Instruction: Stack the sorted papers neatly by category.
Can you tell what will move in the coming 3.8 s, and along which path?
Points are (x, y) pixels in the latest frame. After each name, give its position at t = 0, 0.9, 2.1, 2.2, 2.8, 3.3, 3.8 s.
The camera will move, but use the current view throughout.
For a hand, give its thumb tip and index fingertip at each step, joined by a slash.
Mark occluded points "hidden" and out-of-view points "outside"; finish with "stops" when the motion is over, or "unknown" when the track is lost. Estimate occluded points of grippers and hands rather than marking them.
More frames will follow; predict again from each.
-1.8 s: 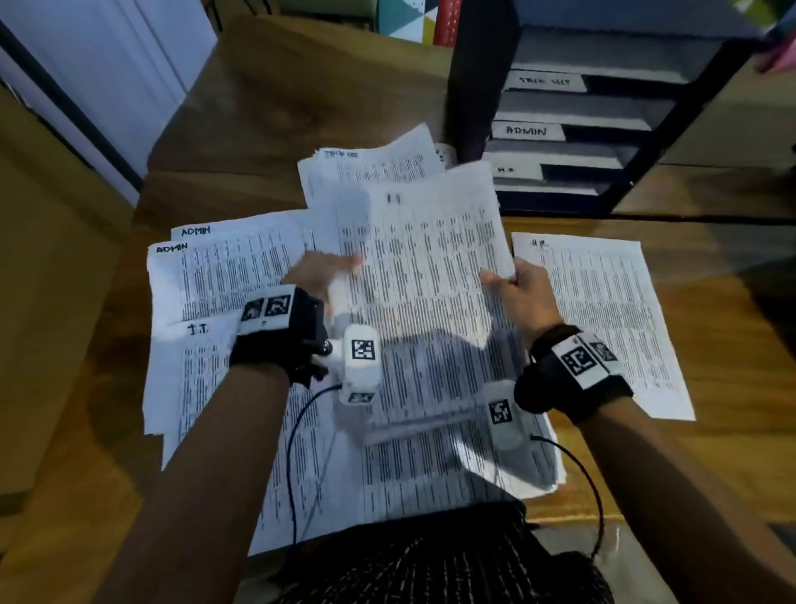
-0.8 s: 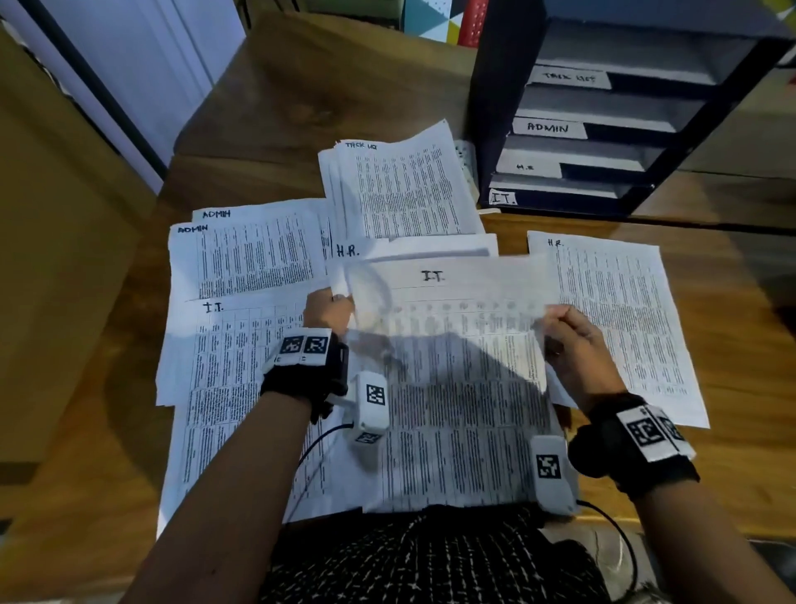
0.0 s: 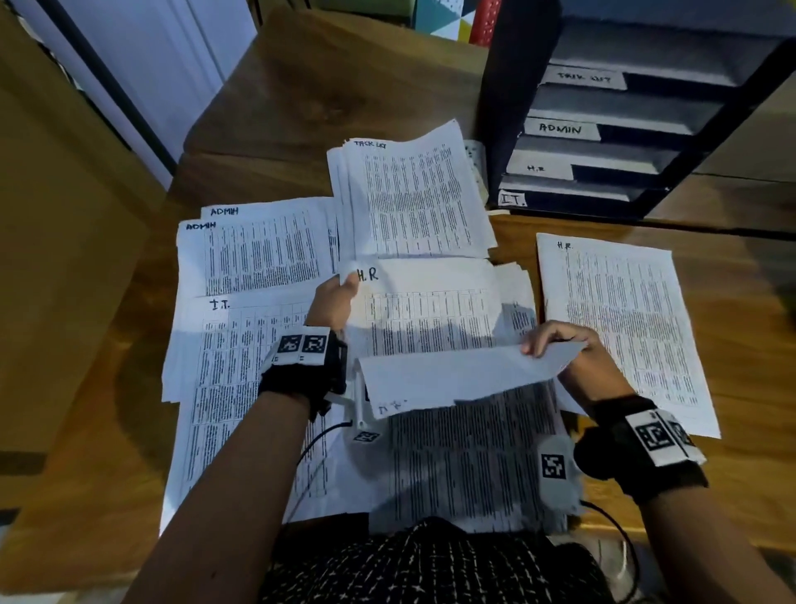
printed sheet headed I.T.: (466, 423) (465, 400) (476, 407) (476, 407) (476, 407) (476, 407) (454, 396)
printed sheets headed H.R.: (423, 311) (408, 277) (442, 131) (487, 84) (654, 320) (633, 327) (636, 313)
left hand: (355, 269)/(358, 280) (390, 320)/(362, 273) (390, 141)/(357, 123) (398, 44)/(361, 49) (578, 335)/(543, 288) (539, 301)/(507, 279) (402, 310)/(382, 298)
right hand: (530, 349)/(525, 347) (545, 324)/(544, 318) (500, 219)/(523, 178) (541, 171)/(558, 143) (742, 344)/(723, 344) (642, 315)/(668, 288) (533, 322)/(526, 295)

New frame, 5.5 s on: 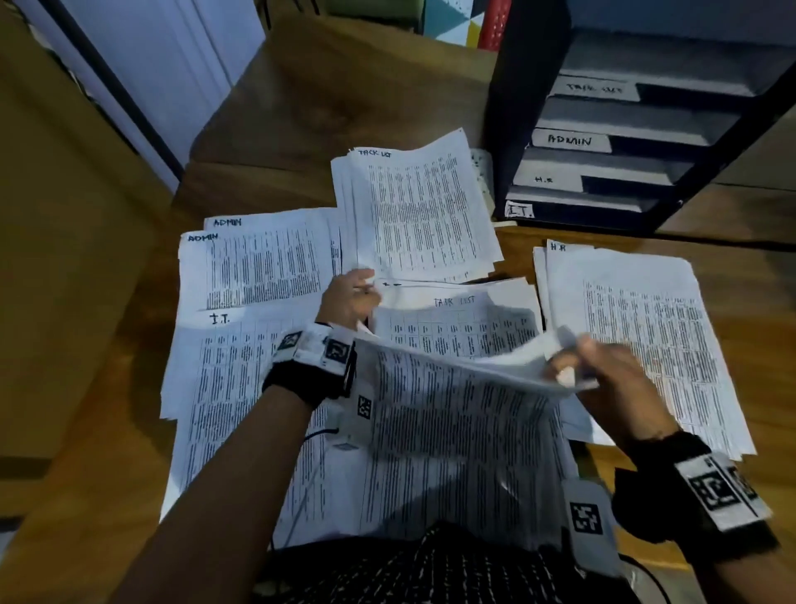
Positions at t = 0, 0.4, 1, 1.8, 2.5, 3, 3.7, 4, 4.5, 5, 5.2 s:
printed sheet headed I.T.: (460, 436) (461, 414) (452, 421) (452, 453) (455, 423) (454, 446) (453, 437) (453, 433) (447, 450) (444, 464) (455, 449)
printed sheets headed TASK LIST: (454, 326) (487, 289) (430, 288) (448, 320) (419, 291) (446, 320) (428, 305) (427, 306) (415, 329) (431, 359) (432, 315)
left hand: (387, 271)/(377, 269) (399, 277)/(391, 285) (385, 289)/(388, 285) (388, 306)/(377, 283) (384, 286)/(380, 280) (395, 280)/(399, 298) (373, 300)/(376, 302) (382, 296)/(378, 308) (404, 296)/(408, 341) (404, 313)/(396, 295) (416, 250)/(423, 265)
right hand: (601, 345)/(542, 367) (522, 325)/(509, 311) (463, 321)/(445, 335) (449, 370)/(454, 382) (422, 320)/(431, 340) (440, 377)/(443, 387) (411, 366)/(431, 353) (442, 315)/(440, 331) (453, 336)/(449, 317) (446, 371)/(442, 379) (462, 308)/(461, 310)

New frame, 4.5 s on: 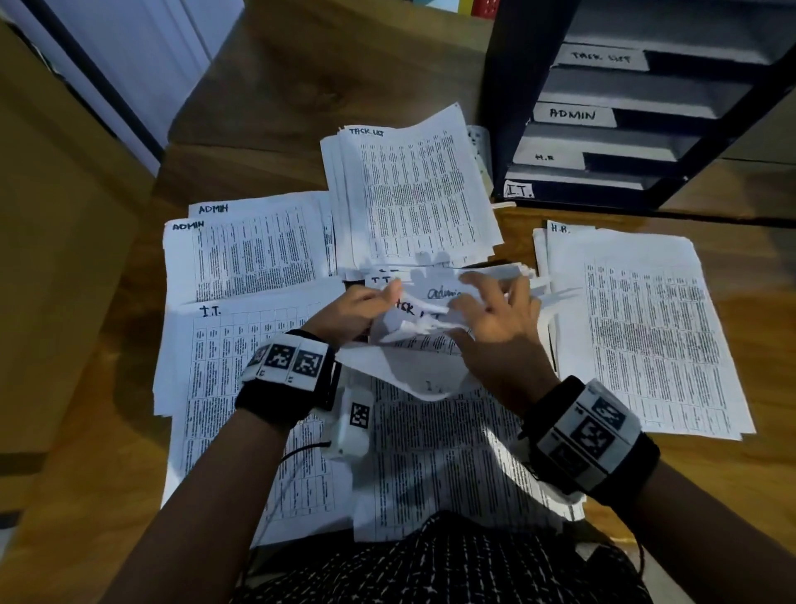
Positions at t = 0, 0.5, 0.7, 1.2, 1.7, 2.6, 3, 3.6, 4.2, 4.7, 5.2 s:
printed sheet headed I.T.: (448, 436) (445, 450) (456, 435) (458, 359) (452, 345) (452, 345) (447, 347) (468, 297) (462, 419) (467, 424) (467, 436)
printed sheets headed TASK LIST: (417, 321) (435, 354) (435, 308) (444, 166) (441, 63) (389, 157) (399, 190) stops
printed sheets headed Admin in cursive: (454, 289) (454, 289) (454, 289) (454, 289) (454, 289) (454, 289) (454, 289) (454, 289) (454, 289) (487, 279) (555, 329)
left hand: (403, 284)/(407, 330) (402, 301)/(393, 281) (415, 236)/(421, 251) (388, 246)/(396, 243) (380, 98)/(332, 73) (337, 194)/(333, 177) (374, 213)/(358, 211) (415, 174)/(424, 181) (402, 290)/(398, 302) (429, 288)/(431, 280) (408, 295)/(396, 284)
right hand: (455, 325)/(449, 305) (448, 362)/(444, 368) (463, 296)/(462, 298) (486, 229)/(563, 183) (506, 153)/(536, 99) (452, 203)/(462, 179) (455, 215)/(474, 200) (498, 203)/(510, 118) (492, 355)/(494, 354) (476, 330)/(483, 319) (471, 369)/(453, 360)

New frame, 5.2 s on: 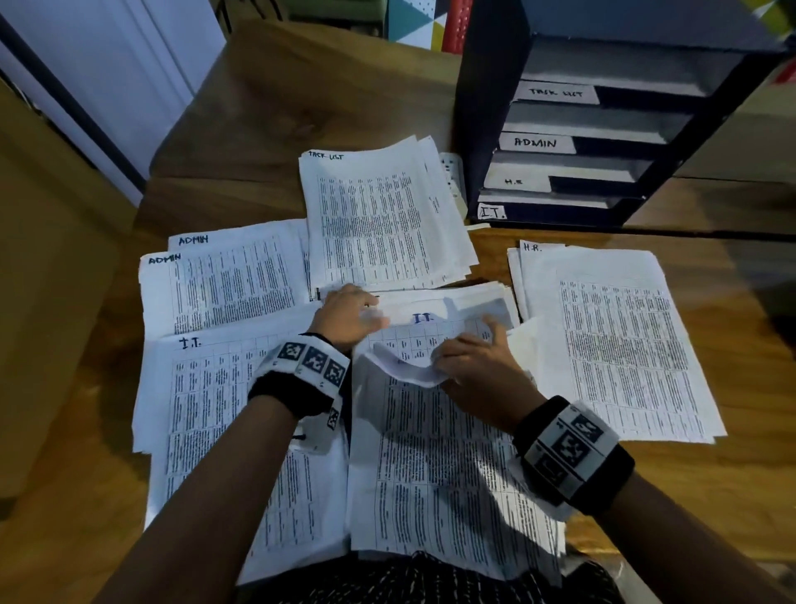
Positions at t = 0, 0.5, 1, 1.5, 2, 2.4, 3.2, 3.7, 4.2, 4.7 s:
printed sheet headed I.T.: (454, 455) (458, 439) (458, 439) (457, 453) (454, 444) (462, 451) (463, 458) (460, 460) (467, 448) (468, 451)
printed sheets headed Admin in cursive: (516, 349) (429, 312) (424, 306) (529, 345) (521, 334) (515, 323) (517, 329) (517, 334) (547, 329) (543, 331)
left hand: (389, 317)/(377, 307) (384, 338)/(364, 306) (376, 306)/(387, 295) (399, 362)/(400, 357) (369, 302)/(373, 280) (409, 337)/(394, 334) (398, 328)/(388, 337) (384, 333)/(372, 312) (413, 314)/(406, 317) (411, 282)/(422, 301)
right hand: (452, 387)/(434, 379) (444, 329)/(441, 315) (448, 339)/(441, 323) (440, 388)/(434, 386) (429, 337)/(420, 332) (408, 336)/(406, 337) (408, 344)/(413, 358) (412, 362)/(416, 376) (432, 339)/(433, 341) (437, 339)/(429, 341)

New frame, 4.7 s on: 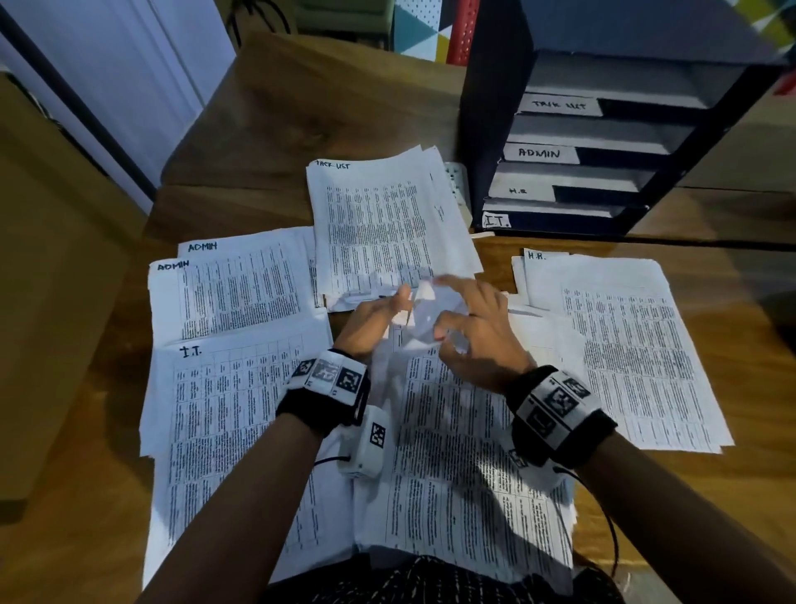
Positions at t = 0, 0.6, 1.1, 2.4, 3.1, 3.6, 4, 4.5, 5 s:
printed sheet headed I.T.: (473, 458) (479, 441) (482, 440) (373, 228) (238, 257) (264, 445) (249, 444) stops
printed sheets headed Admin in cursive: (547, 339) (542, 315) (542, 314) (484, 449) (484, 449) (484, 449) (534, 430) (566, 430) (513, 465)
left hand: (416, 289)/(427, 308) (411, 308)/(403, 289) (423, 315)/(418, 319) (289, 125)/(260, 113) (152, 206)/(156, 231) (192, 408)/(166, 392) (312, 339)/(292, 316) (500, 370)/(478, 372) (393, 346)/(359, 307)
right hand: (442, 346)/(434, 348) (431, 319)/(429, 305) (442, 313)/(445, 314) (436, 215)/(476, 162) (352, 283)/(355, 236) (342, 439)/(330, 413) (453, 344)/(454, 322) (590, 380)/(598, 371) (515, 377)/(511, 366)

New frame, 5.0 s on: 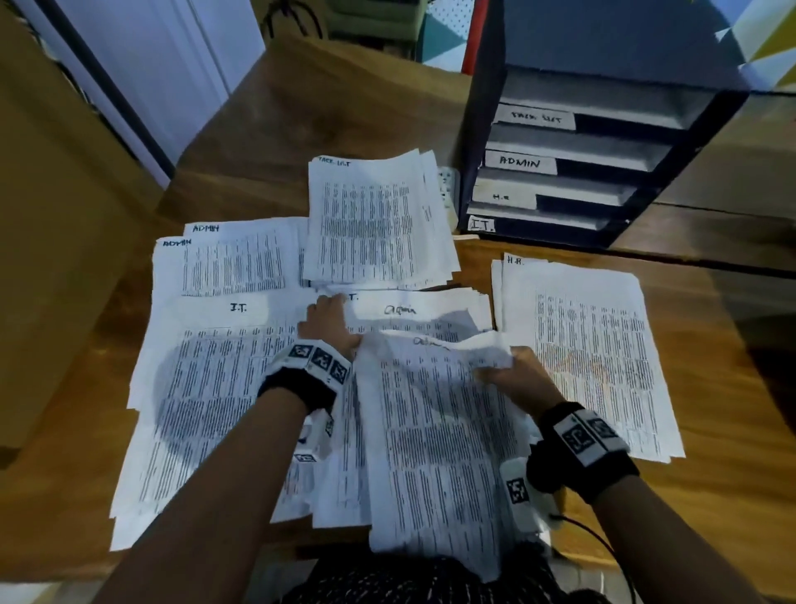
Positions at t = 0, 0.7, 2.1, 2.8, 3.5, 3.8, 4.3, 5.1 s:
printed sheet headed I.T.: (218, 405) (218, 405) (218, 405) (215, 400) (230, 427) (209, 409) stops
printed sheets headed Admin in cursive: (445, 442) (395, 399) (360, 121) (226, 251) (225, 269) stops
stack of I.T. papers: (211, 423) (211, 423) (211, 423) (209, 412) (226, 435) (208, 418) stops
printed sheet with I.T. corner label: (348, 417) (348, 417) (348, 417) (348, 417) (348, 417) (348, 417) (381, 401) (381, 389)
left hand: (367, 333)/(340, 294) (366, 307)/(371, 298) (261, 340)/(238, 293) (217, 312)/(223, 305) (278, 301)/(281, 282) (361, 328)/(348, 274) (349, 303)/(349, 289) (346, 289)/(345, 315)
right hand: (473, 369)/(473, 360) (442, 351)/(483, 293) (400, 193)/(401, 207) (283, 289)/(286, 302) (372, 290)/(365, 290) (396, 371)/(407, 339) (396, 396)/(402, 347) (382, 317)/(387, 309)

